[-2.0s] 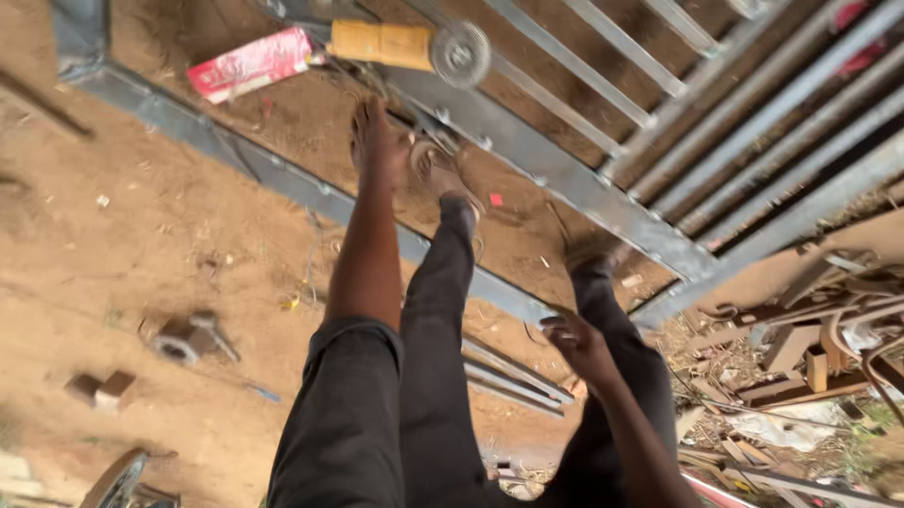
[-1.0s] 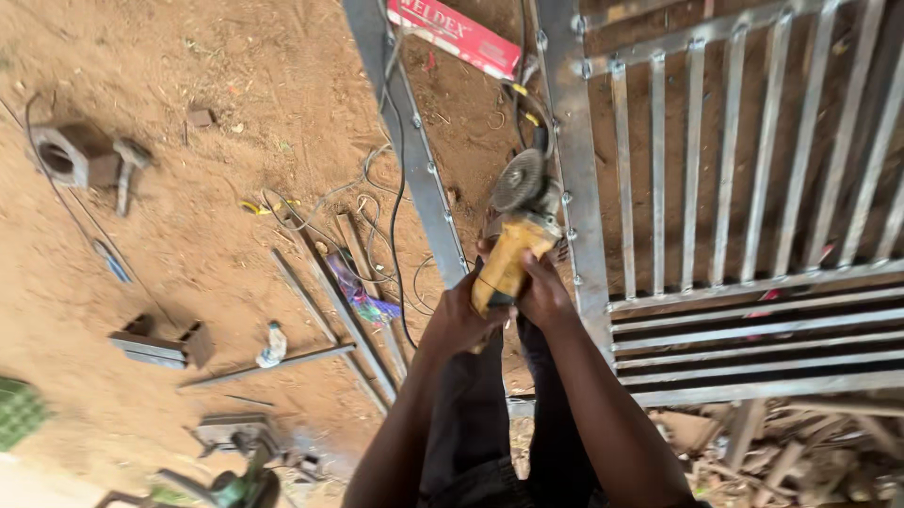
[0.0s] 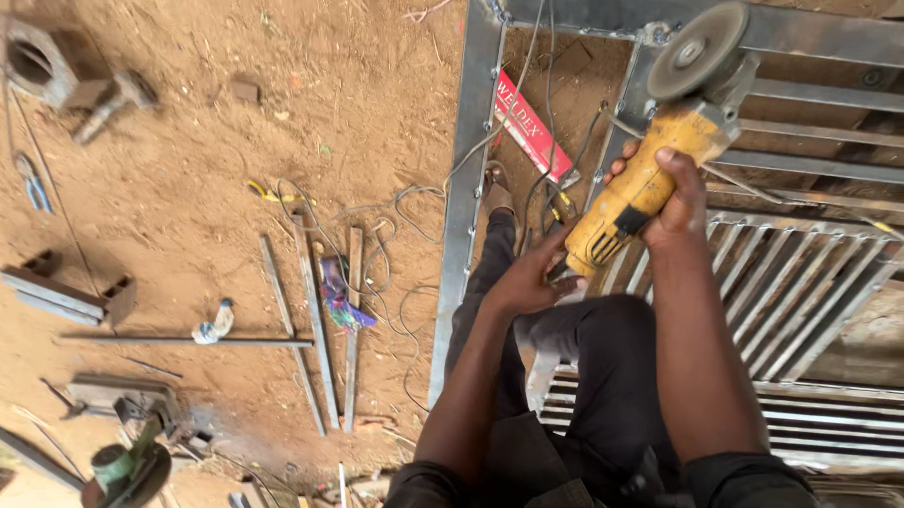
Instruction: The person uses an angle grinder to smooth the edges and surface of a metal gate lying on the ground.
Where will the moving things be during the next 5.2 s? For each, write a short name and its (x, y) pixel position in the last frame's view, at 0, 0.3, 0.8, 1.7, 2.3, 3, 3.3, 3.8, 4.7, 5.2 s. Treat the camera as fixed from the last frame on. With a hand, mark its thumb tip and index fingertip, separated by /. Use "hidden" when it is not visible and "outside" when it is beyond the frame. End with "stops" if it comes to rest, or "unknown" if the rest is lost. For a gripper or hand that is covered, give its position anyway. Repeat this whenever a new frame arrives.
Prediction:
yellow angle grinder: (664, 158) (650, 95) outside (522, 23) (528, 6) (525, 3) (516, 6) (511, 15) outside (508, 1)
left hand: (583, 286)/(577, 225) (521, 220)/(519, 212) (656, 220)/(689, 196) (573, 56)/(509, 35) (578, 44)/(516, 21) (576, 38)/(513, 19) (565, 39)/(534, 13) (558, 41)/(526, 23) (566, 22)/(517, 6) (562, 28)/(518, 4)
right hand: (665, 157)/(648, 136) (645, 89)/(620, 89) (561, 8)/outside (498, 38)/outside (505, 26)/outside (501, 33)/outside (495, 20)/outside (487, 35)/outside (494, 31)/outside (488, 31)/outside

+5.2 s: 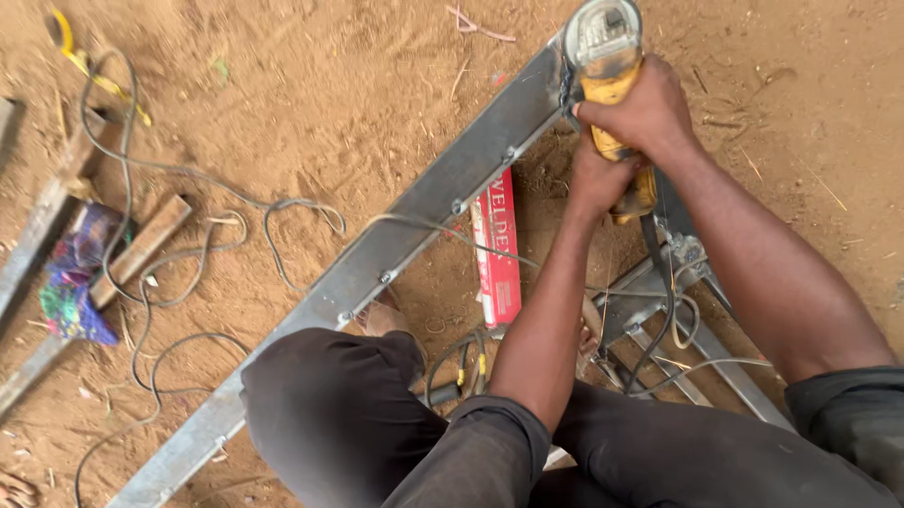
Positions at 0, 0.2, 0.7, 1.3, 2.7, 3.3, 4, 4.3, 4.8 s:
yellow angle grinder: (613, 104) (618, 104) (616, 107) (623, 111) (619, 131) (616, 126) (613, 139) (616, 123) (614, 123)
left hand: (651, 155)/(619, 113) (654, 158)/(616, 116) (655, 155)/(622, 112) (657, 160)/(633, 121) (659, 179)/(622, 138) (659, 174)/(609, 133) (661, 180)/(630, 130) (663, 165)/(631, 130) (658, 172)/(631, 137)
right hand: (586, 111)/(627, 72) (585, 114)/(627, 72) (589, 110)/(633, 68) (588, 118)/(639, 76) (590, 138)/(623, 109) (580, 132)/(601, 102) (580, 130)/(603, 106) (582, 123)/(602, 101) (579, 131)/(603, 94)

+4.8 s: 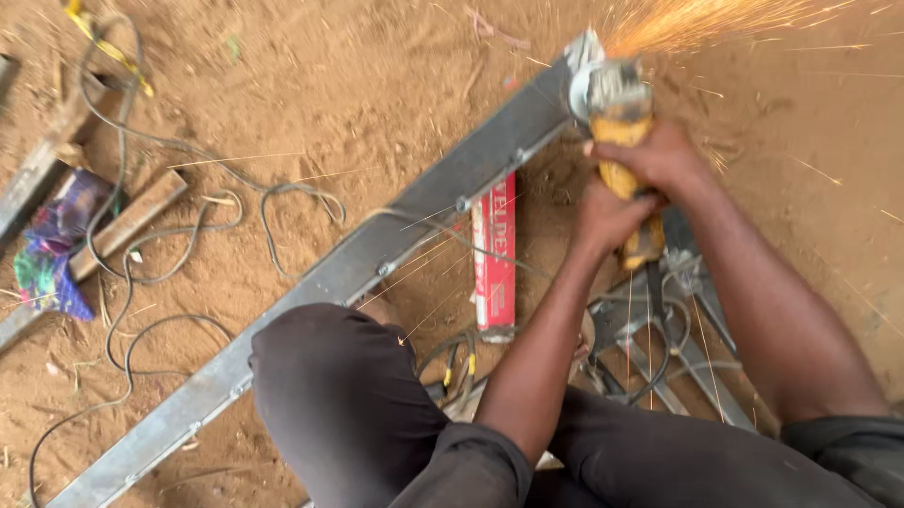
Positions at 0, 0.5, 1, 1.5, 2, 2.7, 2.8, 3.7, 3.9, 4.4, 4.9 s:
yellow angle grinder: (624, 150) (623, 136) (611, 134) (621, 132) (629, 133) (629, 133) (633, 132) (626, 125) (618, 129) (627, 118) (632, 119)
left hand: (664, 200)/(640, 164) (661, 190)/(647, 157) (649, 186)/(622, 147) (656, 187)/(646, 157) (656, 184)/(642, 154) (655, 188)/(647, 156) (659, 188)/(646, 153) (664, 180)/(610, 127) (660, 185)/(593, 134) (664, 177)/(602, 121) (668, 178)/(601, 120)
right hand: (591, 154)/(616, 120) (592, 146)/(632, 110) (581, 143)/(621, 108) (591, 141)/(642, 106) (586, 139)/(640, 98) (588, 141)/(642, 107) (594, 138)/(639, 107) (596, 132)/(640, 99) (590, 136)/(630, 108) (594, 128)/(638, 106) (597, 125)/(645, 107)

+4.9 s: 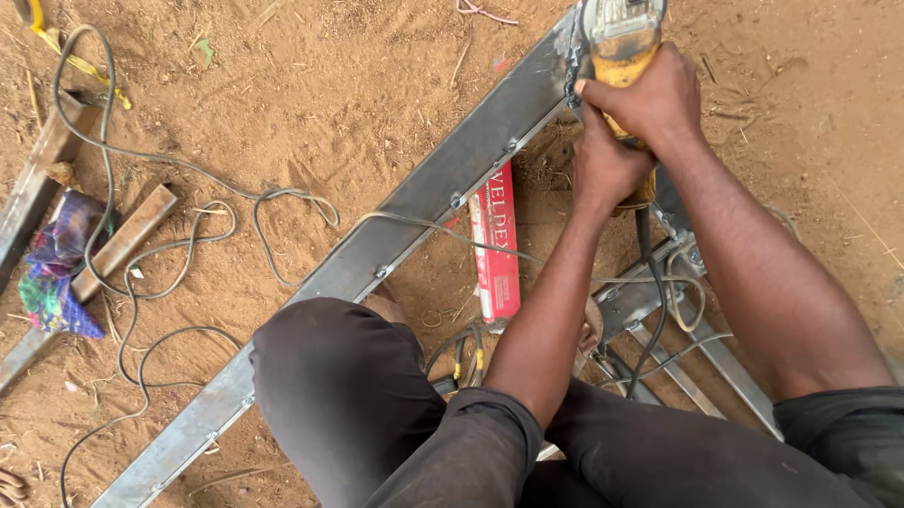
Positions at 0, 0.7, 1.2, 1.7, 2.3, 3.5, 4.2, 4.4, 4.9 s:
yellow angle grinder: (626, 85) (627, 79) (622, 78) (623, 78) (614, 67) (611, 106) (614, 115) (622, 115) (623, 110)
left hand: (666, 146)/(593, 88) (666, 139)/(592, 84) (664, 137)/(590, 85) (663, 133)/(586, 82) (665, 117)/(581, 84) (655, 156)/(586, 109) (656, 169)/(595, 122) (655, 158)/(565, 116) (661, 162)/(598, 112)
right hand: (590, 93)/(640, 70) (588, 85)/(622, 64) (590, 83)/(621, 58) (586, 84)/(617, 64) (583, 83)/(609, 70) (575, 111)/(620, 69) (580, 123)/(624, 96) (581, 123)/(629, 95) (585, 116)/(623, 88)

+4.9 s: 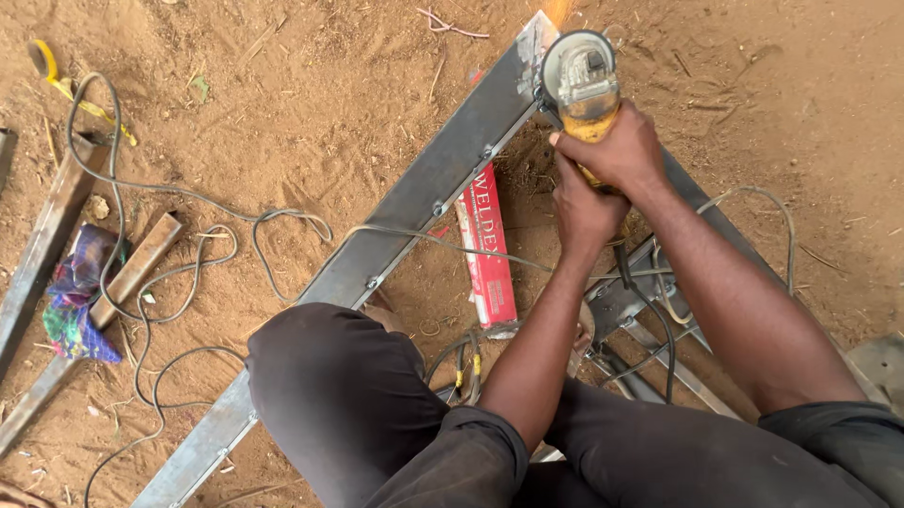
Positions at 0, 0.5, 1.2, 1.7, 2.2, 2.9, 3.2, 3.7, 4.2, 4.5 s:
yellow angle grinder: (593, 134) (591, 132) (597, 130) (583, 120) (591, 120) (616, 120) (604, 117) (597, 113) (606, 114) (600, 133)
left hand: (632, 181)/(571, 138) (628, 179)/(568, 137) (626, 185)/(565, 135) (626, 161)/(567, 123) (629, 164)/(571, 124) (646, 173)/(588, 114) (633, 171)/(576, 126) (631, 158)/(574, 119) (643, 160)/(589, 116) (640, 177)/(584, 137)
right hand: (559, 142)/(594, 113) (557, 139)/(593, 113) (558, 134)/(595, 104) (553, 130)/(593, 89) (560, 128)/(608, 99) (580, 118)/(613, 101) (564, 126)/(605, 98) (562, 118)/(605, 91) (569, 119)/(614, 90) (566, 142)/(608, 106)

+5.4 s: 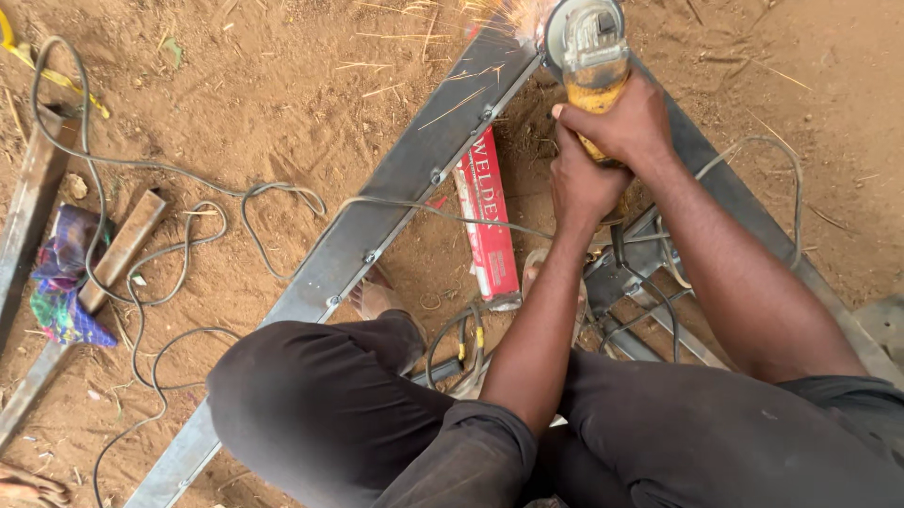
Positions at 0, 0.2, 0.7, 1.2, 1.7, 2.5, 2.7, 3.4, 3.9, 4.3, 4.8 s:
left hand: (636, 150)/(577, 111) (636, 155)/(577, 116) (636, 155)/(577, 115) (631, 158)/(574, 110) (625, 164)/(579, 114) (626, 163)/(576, 121) (625, 163)/(576, 115) (637, 154)/(575, 99) (628, 145)/(571, 102) (626, 146)/(571, 91) (627, 146)/(570, 103)
right hand: (561, 113)/(599, 74) (565, 113)/(601, 77) (562, 116)/(600, 82) (560, 107)/(610, 73) (552, 117)/(612, 83) (559, 122)/(613, 89) (553, 117)/(608, 89) (556, 106)/(606, 65) (553, 106)/(602, 59) (557, 96)/(611, 62) (555, 109)/(608, 71)

